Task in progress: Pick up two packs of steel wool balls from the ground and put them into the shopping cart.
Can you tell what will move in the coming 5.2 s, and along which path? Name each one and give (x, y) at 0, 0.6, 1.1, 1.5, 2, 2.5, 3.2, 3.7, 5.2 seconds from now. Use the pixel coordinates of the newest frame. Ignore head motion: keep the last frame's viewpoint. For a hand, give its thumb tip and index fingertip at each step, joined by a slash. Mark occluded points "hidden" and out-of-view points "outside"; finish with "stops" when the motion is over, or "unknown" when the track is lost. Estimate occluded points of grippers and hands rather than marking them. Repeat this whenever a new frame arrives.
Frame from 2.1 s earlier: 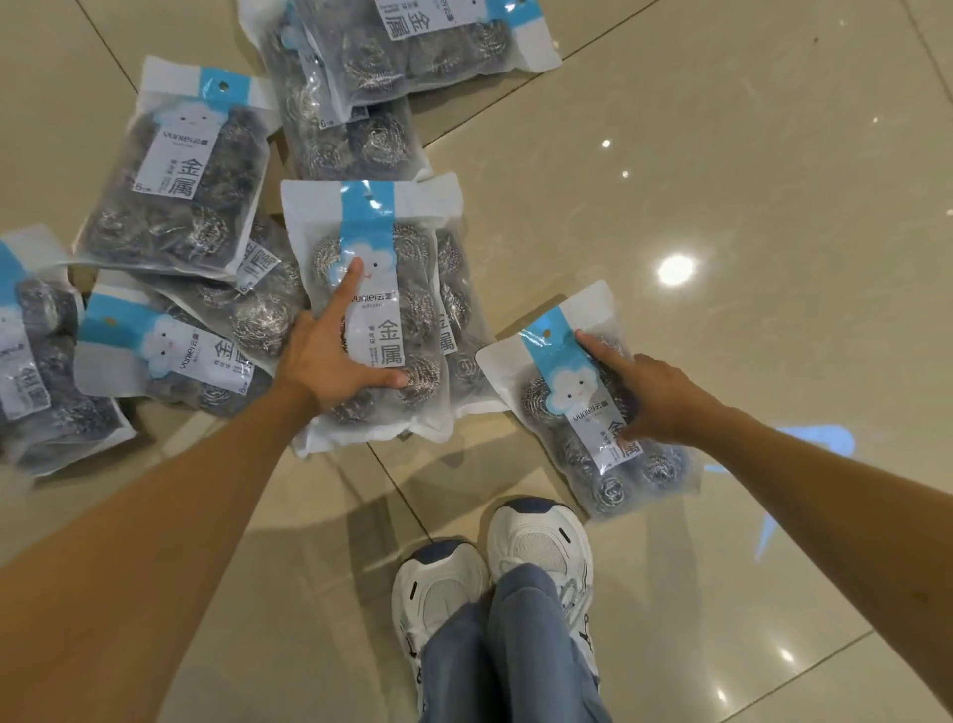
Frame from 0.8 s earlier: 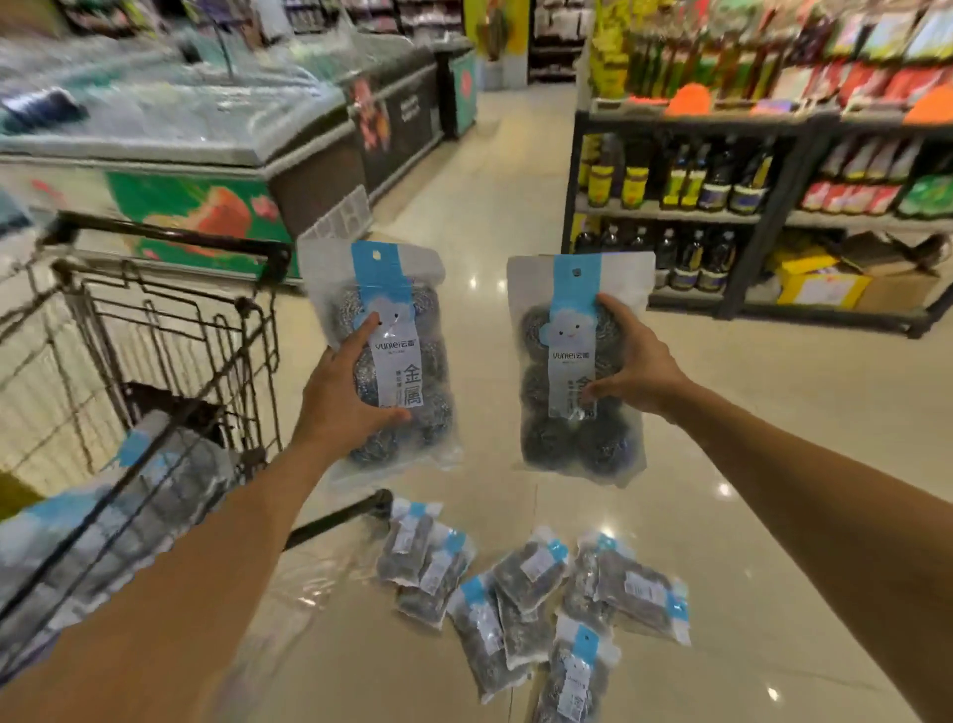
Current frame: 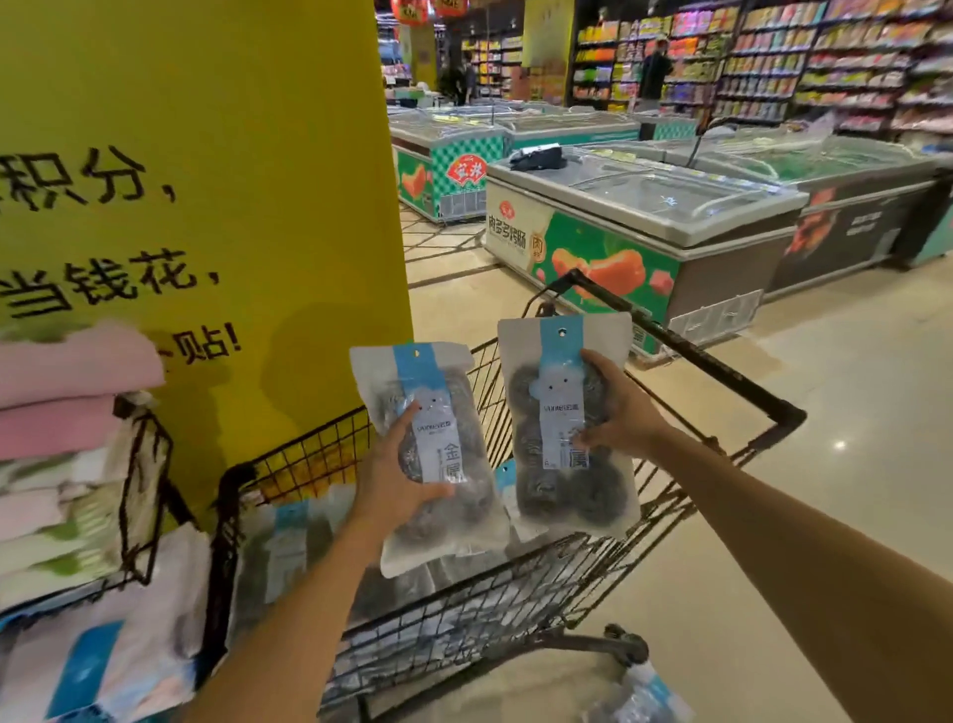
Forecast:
steel wool ball pack: (432, 455) (464, 510) (463, 505) (463, 502) (467, 543) stops
steel wool ball pack: (569, 425) (531, 492) (535, 493) (535, 486) (537, 511) stops
left hand: (457, 488)/(418, 399) (481, 547)/(445, 492) (483, 546)/(445, 483) (479, 522)/(449, 468) (556, 460)/(548, 390) outside/(910, 718) outside outside outside
right hand: (573, 450)/(578, 355) (536, 502)/(521, 448) (537, 525)/(525, 452) (532, 500)/(529, 435) (578, 452)/(609, 392) outside outside outside outside

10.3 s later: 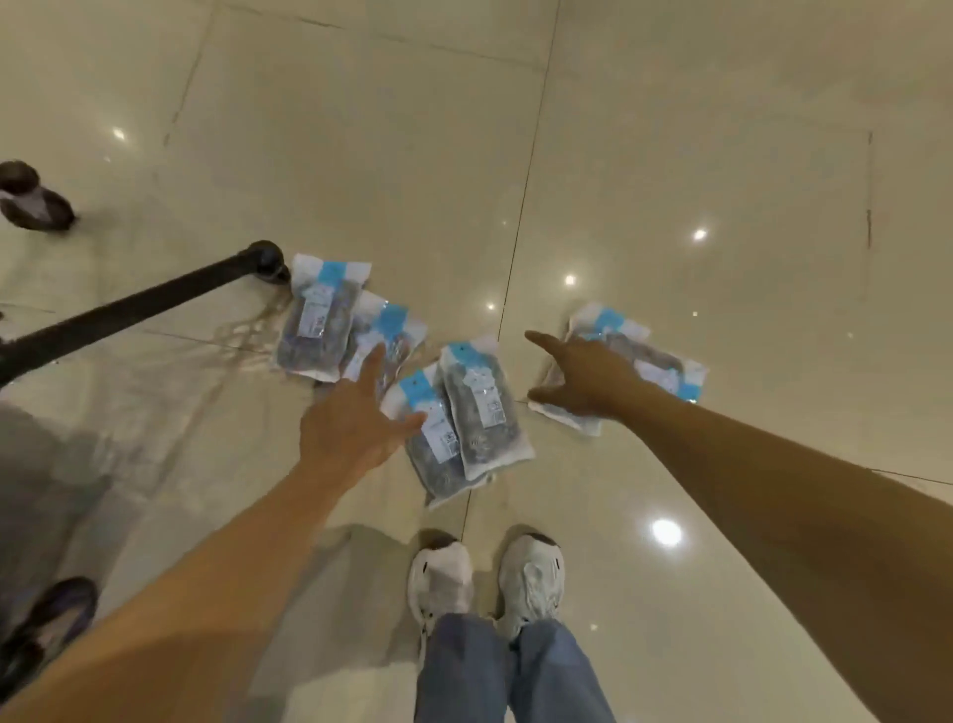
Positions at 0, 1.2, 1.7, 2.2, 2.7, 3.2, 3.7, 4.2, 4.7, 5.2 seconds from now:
steel wool ball pack: (432, 435) (423, 432) (222, 335) hidden hidden hidden hidden hidden hidden hidden
steel wool ball pack: (484, 405) (478, 417) (491, 244) hidden hidden hidden hidden hidden hidden hidden
left hand: (423, 407)/(378, 337) (445, 454)/(423, 404) (304, 387)/(215, 261) unknown
right hand: (523, 388)/(529, 323) (486, 424)/(488, 374) (507, 290)/(488, 168) unknown

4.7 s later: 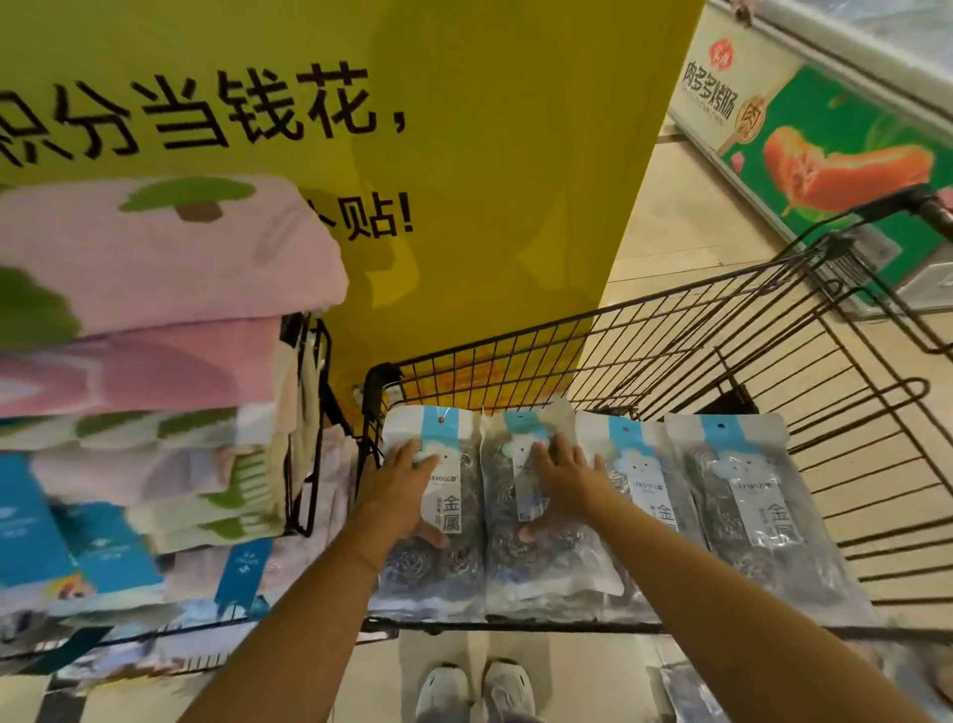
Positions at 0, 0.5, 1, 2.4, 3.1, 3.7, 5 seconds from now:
steel wool ball pack: (429, 511) (376, 716) stops
steel wool ball pack: (541, 507) (539, 668) stops
steel wool ball pack: (718, 699) (718, 699) (718, 699) (718, 699) (722, 711) outside (422, 434)
steel wool ball pack: outside outside outside outside outside outside (612, 435)
left hand: (449, 541)/(437, 445) (599, 488)/(601, 383) outside outside/(761, 710) outside/(729, 697) outside (445, 504)/(419, 382)
right hand: (519, 530)/(533, 435) (650, 495)/(708, 421) outside outside outside outside (596, 477)/(634, 354)

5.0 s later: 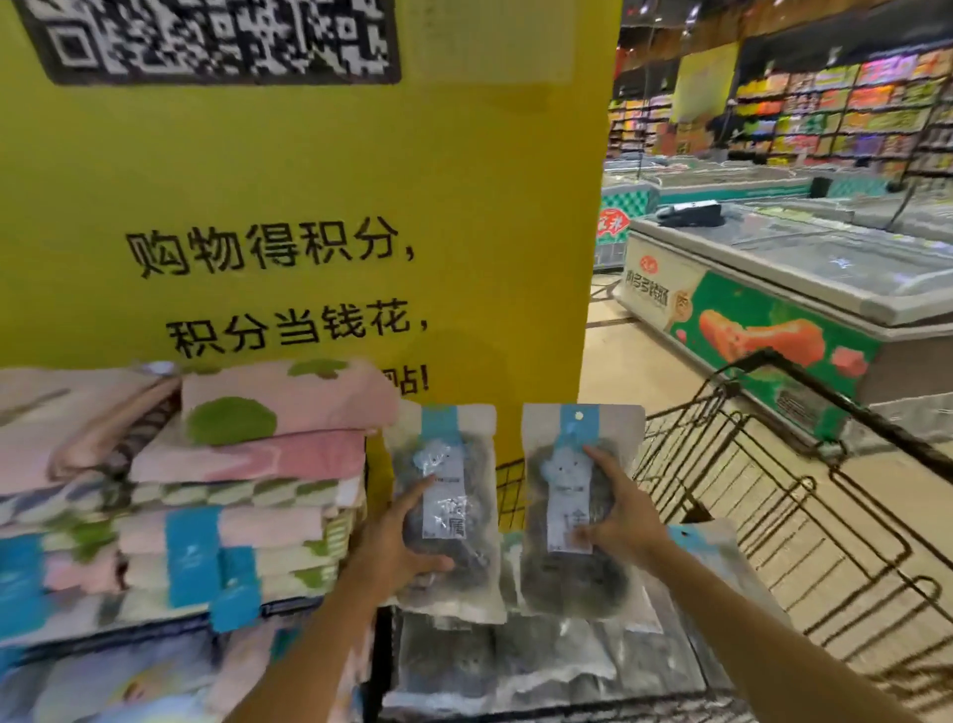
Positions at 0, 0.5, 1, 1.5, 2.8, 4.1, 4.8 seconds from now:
steel wool ball pack: (445, 510) (451, 601) (443, 613) (442, 610) hidden hidden hidden
steel wool ball pack: (578, 510) (556, 599) (554, 610) (555, 608) hidden hidden hidden
left hand: (462, 564)/(445, 470) (460, 651)/(442, 560) (441, 652)/(429, 557) (450, 665)/(429, 563) unknown
right hand: (569, 539)/(585, 451) (553, 612)/(550, 534) (534, 661)/(535, 544) (538, 654)/(534, 552) unknown

